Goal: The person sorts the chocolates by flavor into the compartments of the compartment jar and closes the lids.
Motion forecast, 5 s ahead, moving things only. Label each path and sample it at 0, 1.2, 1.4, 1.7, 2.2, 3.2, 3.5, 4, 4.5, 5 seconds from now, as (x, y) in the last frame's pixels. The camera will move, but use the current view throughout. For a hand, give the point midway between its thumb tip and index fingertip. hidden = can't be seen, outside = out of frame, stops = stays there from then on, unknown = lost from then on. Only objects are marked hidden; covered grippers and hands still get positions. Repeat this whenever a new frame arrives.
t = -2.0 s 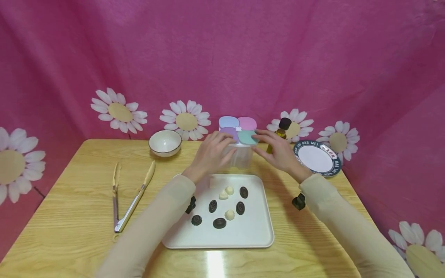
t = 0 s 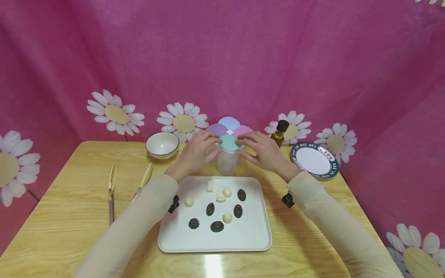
left hand: (225, 145) (229, 140) (227, 137) (227, 132) (226, 128) (152, 179) (129, 192) (127, 206) (131, 207) (127, 205)
right hand: (238, 148) (238, 140) (241, 137) (242, 132) stops

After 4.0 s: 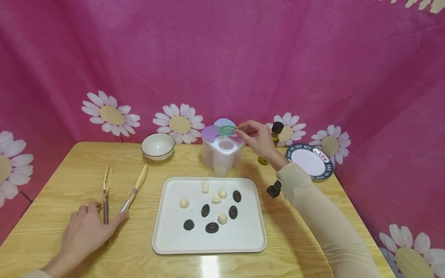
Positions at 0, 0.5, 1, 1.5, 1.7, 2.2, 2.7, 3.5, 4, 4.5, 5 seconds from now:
metal tongs with yellow tips: (118, 202) (119, 202) (118, 201) (114, 199) (118, 197) (139, 209) (145, 213) (152, 216) (157, 203) (168, 172) (190, 152)
round white chocolate: (184, 203) (184, 203) (184, 203) (184, 203) (184, 203) (184, 203) (184, 203) (185, 203) (191, 190) (203, 160) (221, 143)
left hand: (121, 207) (126, 208) (122, 206) (116, 205) (118, 205) (140, 212) (143, 218) (148, 219) (152, 207) (162, 177) (181, 157)

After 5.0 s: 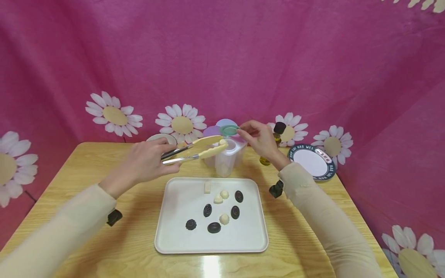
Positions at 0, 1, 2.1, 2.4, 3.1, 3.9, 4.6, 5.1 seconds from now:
metal tongs with yellow tips: (192, 151) (195, 152) (168, 187) (173, 192) (179, 191) (178, 182) (189, 150) (197, 147)
round white chocolate: (222, 143) (223, 170) stops
rectangular white chocolate: (207, 188) (207, 188) (207, 188) (207, 188) (207, 188) (207, 179) (221, 143) (227, 142)
left hand: (183, 157) (187, 157) (160, 190) (167, 194) (173, 192) (171, 184) (181, 153) (190, 150)

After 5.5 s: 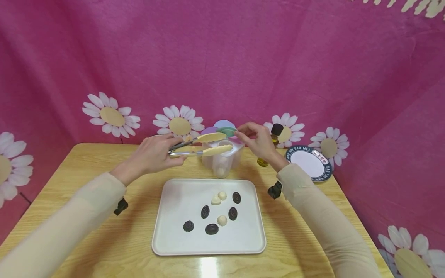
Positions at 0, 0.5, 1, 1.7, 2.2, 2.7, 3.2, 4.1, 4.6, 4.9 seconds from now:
metal tongs with yellow tips: (196, 148) (194, 154) (185, 162) (174, 181) (181, 192) (190, 196) (192, 195) (189, 182) (188, 160) (192, 151)
heart-shaped white chocolate: (216, 201) (216, 201) (216, 201) (216, 201) (216, 201) (216, 201) (215, 198) (216, 182) (218, 159) (221, 149)
left hand: (189, 151) (185, 159) (180, 166) (169, 184) (174, 193) (183, 195) (185, 193) (181, 182) (180, 162) (184, 155)

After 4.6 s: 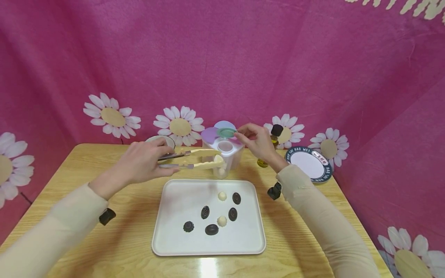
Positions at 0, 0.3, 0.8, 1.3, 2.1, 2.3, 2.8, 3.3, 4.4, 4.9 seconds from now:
metal tongs with yellow tips: (188, 160) (192, 151) (196, 146) (197, 146) (187, 178) (189, 187) (194, 192) (196, 193) (195, 189) (194, 188)
heart-shaped white chocolate: (218, 159) (221, 150) (224, 143) hidden hidden hidden hidden hidden hidden hidden
round white chocolate: (222, 196) (222, 196) (222, 196) (222, 196) (222, 196) (222, 196) (222, 196) (222, 196) (219, 191) (217, 189)
left hand: (181, 162) (184, 155) (189, 149) (190, 149) (180, 180) (182, 187) (188, 192) (191, 192) (190, 189) (189, 188)

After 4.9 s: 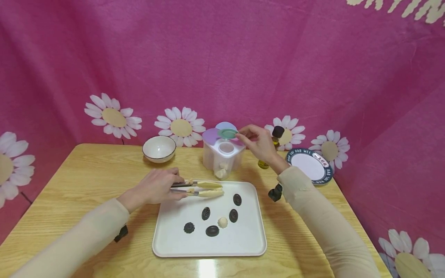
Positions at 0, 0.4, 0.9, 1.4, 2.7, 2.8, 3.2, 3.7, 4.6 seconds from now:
metal tongs with yellow tips: (195, 189) (195, 182) (194, 161) (196, 148) (187, 167) (188, 174) (194, 200) (197, 212) (199, 210)
round white chocolate: (218, 190) (220, 182) (222, 160) (224, 144) hidden hidden hidden hidden hidden
left hand: (190, 188) (189, 183) (188, 164) (188, 150) (180, 169) (181, 176) (185, 199) (189, 208) (191, 208)

